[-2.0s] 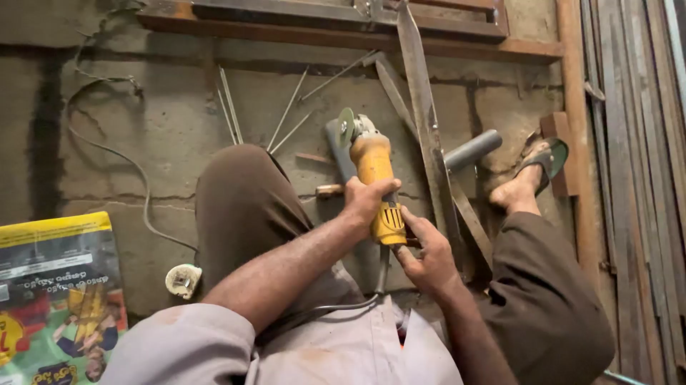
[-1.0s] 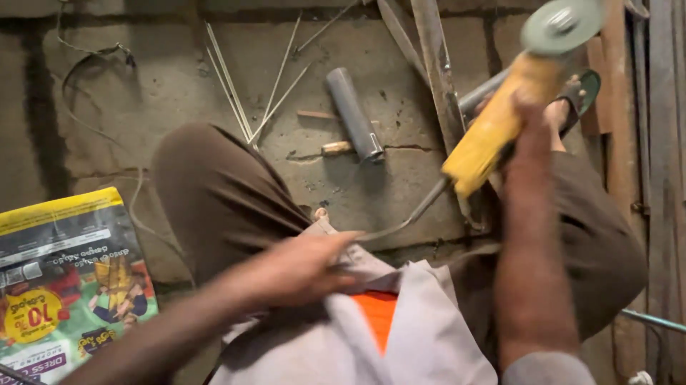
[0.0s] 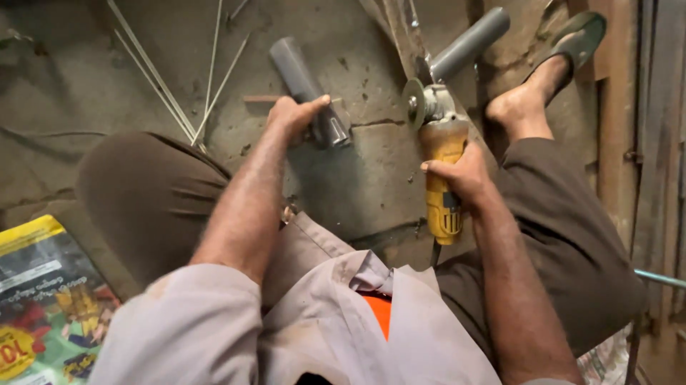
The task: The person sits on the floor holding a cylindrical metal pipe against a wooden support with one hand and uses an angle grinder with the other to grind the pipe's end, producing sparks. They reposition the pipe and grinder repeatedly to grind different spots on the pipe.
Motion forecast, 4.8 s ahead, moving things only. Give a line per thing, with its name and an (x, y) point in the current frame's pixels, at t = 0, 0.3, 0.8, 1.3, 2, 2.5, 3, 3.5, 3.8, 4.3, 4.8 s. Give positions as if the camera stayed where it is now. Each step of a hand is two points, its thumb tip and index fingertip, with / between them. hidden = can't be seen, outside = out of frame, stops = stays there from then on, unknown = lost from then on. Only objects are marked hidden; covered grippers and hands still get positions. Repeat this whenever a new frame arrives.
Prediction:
yellow angle grinder: (443, 160) (438, 165) (443, 174) (458, 173) (474, 172) (476, 172) (478, 170) stops
short grey metal pipe with marked end: (310, 92) (310, 96) (318, 98) (323, 96) stops
left hand: (336, 98)/(302, 107) (329, 93)/(313, 106) (341, 81)/(323, 90) (351, 69)/(329, 81) (361, 66)/(333, 76) stops
right hand: (421, 162)/(432, 138) (417, 169)/(428, 145) (431, 188)/(433, 156) (447, 189)/(444, 158) (464, 187)/(462, 159) (465, 188)/(461, 160) (468, 183)/(465, 156) stops

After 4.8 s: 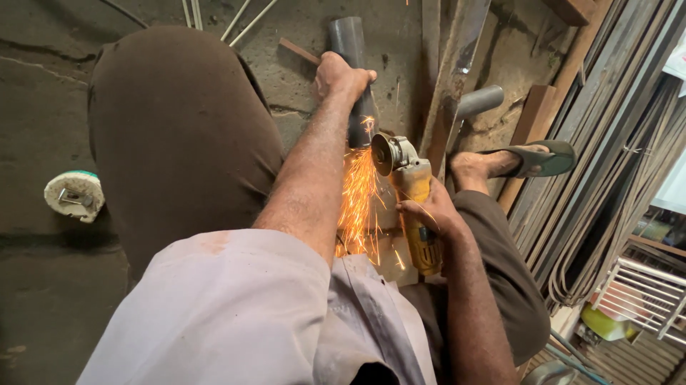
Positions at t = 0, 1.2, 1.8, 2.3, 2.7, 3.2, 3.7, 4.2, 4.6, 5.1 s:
yellow angle grinder: (414, 195) (415, 187) (414, 184) (414, 179) (413, 176) (412, 174) (410, 173) (418, 190) (410, 191) (410, 192)
right hand: (401, 205)/(407, 179) (402, 197)/(410, 171) (402, 193)/(406, 167) (400, 188)/(410, 162) (399, 184)/(408, 159) (399, 183)/(407, 157) (397, 181)/(407, 156) (405, 199)/(410, 177) (397, 201)/(404, 175) (398, 201)/(404, 177)

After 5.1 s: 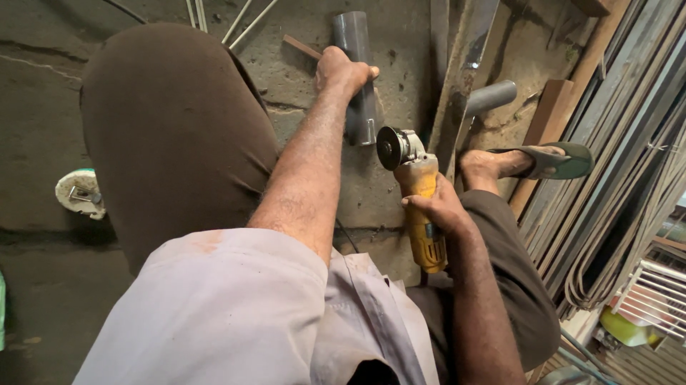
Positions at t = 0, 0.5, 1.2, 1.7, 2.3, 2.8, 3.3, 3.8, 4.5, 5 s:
yellow angle grinder: (419, 190) (419, 192) (421, 190) (419, 186) (419, 184) (418, 181) (420, 179) stops
right hand: (407, 199)/(414, 175) (406, 200)/(414, 176) (404, 199)/(410, 172) (406, 196)/(413, 168) (406, 193)/(411, 168) (406, 189)/(413, 165) (406, 188)/(412, 163) stops

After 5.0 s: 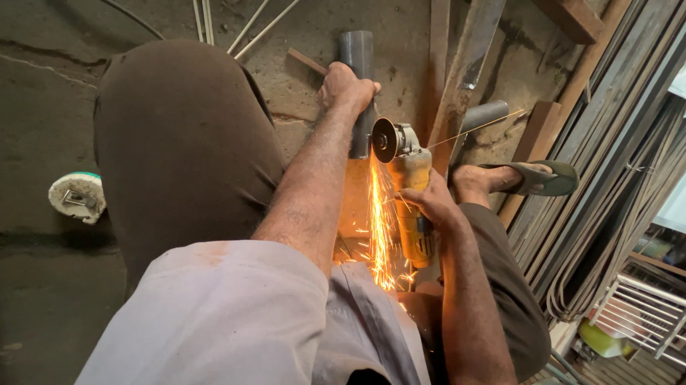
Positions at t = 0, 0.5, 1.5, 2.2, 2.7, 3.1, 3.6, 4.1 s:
yellow angle grinder: (412, 185) (411, 185) (408, 204) (408, 205) (410, 203) (419, 202) (413, 207) (414, 209)
right hand: (399, 193)/(404, 172) (400, 191)/(404, 168) (396, 213)/(403, 188) (394, 211)/(400, 185) (396, 210)/(401, 186) (407, 211)/(412, 188) (402, 216)/(402, 187) (403, 216)/(408, 191)

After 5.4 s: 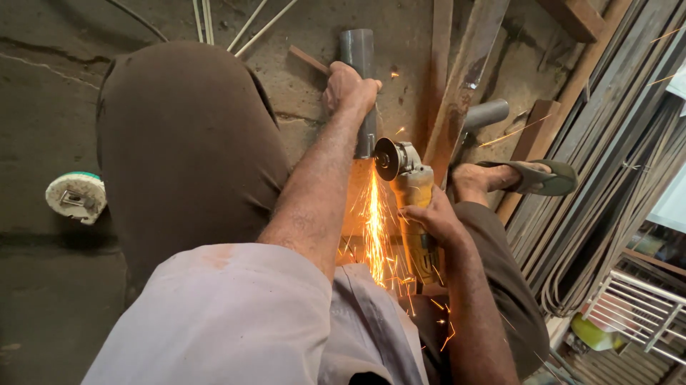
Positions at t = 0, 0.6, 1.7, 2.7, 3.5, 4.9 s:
yellow angle grinder: (414, 202) (414, 199) (416, 192) (415, 188) (414, 189) (411, 204)
right hand: (401, 211)/(407, 182) (403, 207)/(407, 183) (405, 198)/(409, 176) (402, 195)/(409, 171) (403, 196)/(407, 174) (400, 212)/(403, 184)

